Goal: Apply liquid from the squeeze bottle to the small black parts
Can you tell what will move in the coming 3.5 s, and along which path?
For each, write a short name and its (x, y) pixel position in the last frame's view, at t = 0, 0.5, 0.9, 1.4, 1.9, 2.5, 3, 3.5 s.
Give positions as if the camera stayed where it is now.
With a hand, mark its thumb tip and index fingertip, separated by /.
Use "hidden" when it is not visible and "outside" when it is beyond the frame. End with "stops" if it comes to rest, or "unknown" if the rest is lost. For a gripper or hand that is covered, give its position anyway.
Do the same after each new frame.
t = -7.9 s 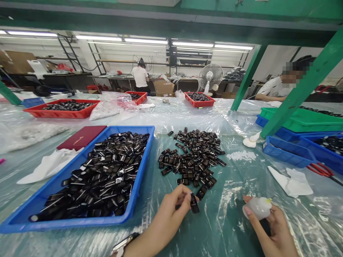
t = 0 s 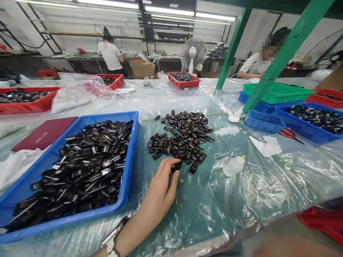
small black plastic part: (176, 167) (172, 164) (185, 174) (189, 180) hidden hidden hidden hidden
small black plastic part: hidden hidden hidden hidden hidden (169, 164) (176, 167) (173, 165)
left hand: (173, 168)/(179, 160) (170, 167)/(176, 160) (180, 178)/(191, 172) (183, 184)/(197, 177) (149, 174)/(168, 155) (167, 164)/(169, 163) (173, 157)/(175, 167) (178, 164)/(176, 169)

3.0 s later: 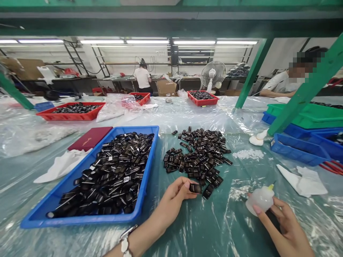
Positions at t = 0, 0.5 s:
left hand: (193, 178)/(194, 188) (197, 186)/(195, 190)

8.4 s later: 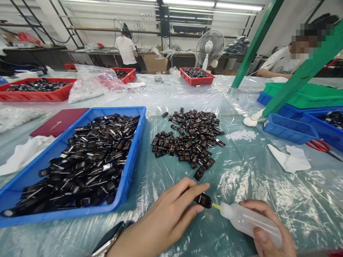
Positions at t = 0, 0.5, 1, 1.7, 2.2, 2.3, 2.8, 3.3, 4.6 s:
translucent squeeze bottle with yellow nozzle: hidden hidden (252, 211) (237, 171) stops
small black plastic part: (204, 201) (204, 201) (181, 167) (175, 165) (183, 170) (185, 171) (190, 181) (192, 185) hidden
left hand: (199, 208)/(211, 186) (199, 206)/(211, 185) (179, 168)/(186, 166) (175, 166)/(181, 162) (177, 176)/(186, 165) (177, 178)/(188, 167) (182, 184)/(196, 176) (183, 186)/(200, 179) (152, 167)/(166, 145)

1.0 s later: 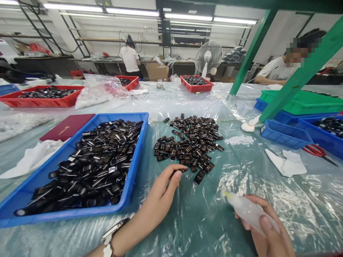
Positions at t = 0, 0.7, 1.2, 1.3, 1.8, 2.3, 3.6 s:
translucent squeeze bottle with yellow nozzle: (249, 212) (235, 174) stops
small black plastic part: (182, 170) (177, 168) (184, 173) (186, 173) (191, 183) (193, 186) hidden
left hand: (180, 170)/(186, 169) (177, 168)/(182, 165) (178, 178)/(186, 168) (179, 180)/(188, 169) (183, 186)/(196, 178) (184, 187)/(200, 180) (154, 169)/(168, 149)
right hand: (258, 207)/(243, 202) (231, 188)/(237, 180) (190, 177)/(186, 181) (194, 177)/(189, 184) (199, 182)/(197, 187) (200, 184)/(198, 186) (258, 172)/(268, 162)

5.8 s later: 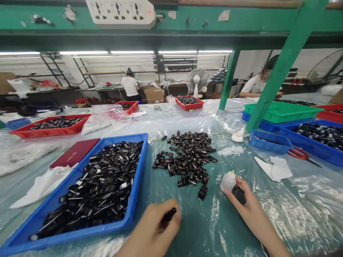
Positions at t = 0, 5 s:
small black plastic part: (168, 216) (203, 219)
left hand: (175, 216)/(173, 230) (204, 226)/(212, 213)

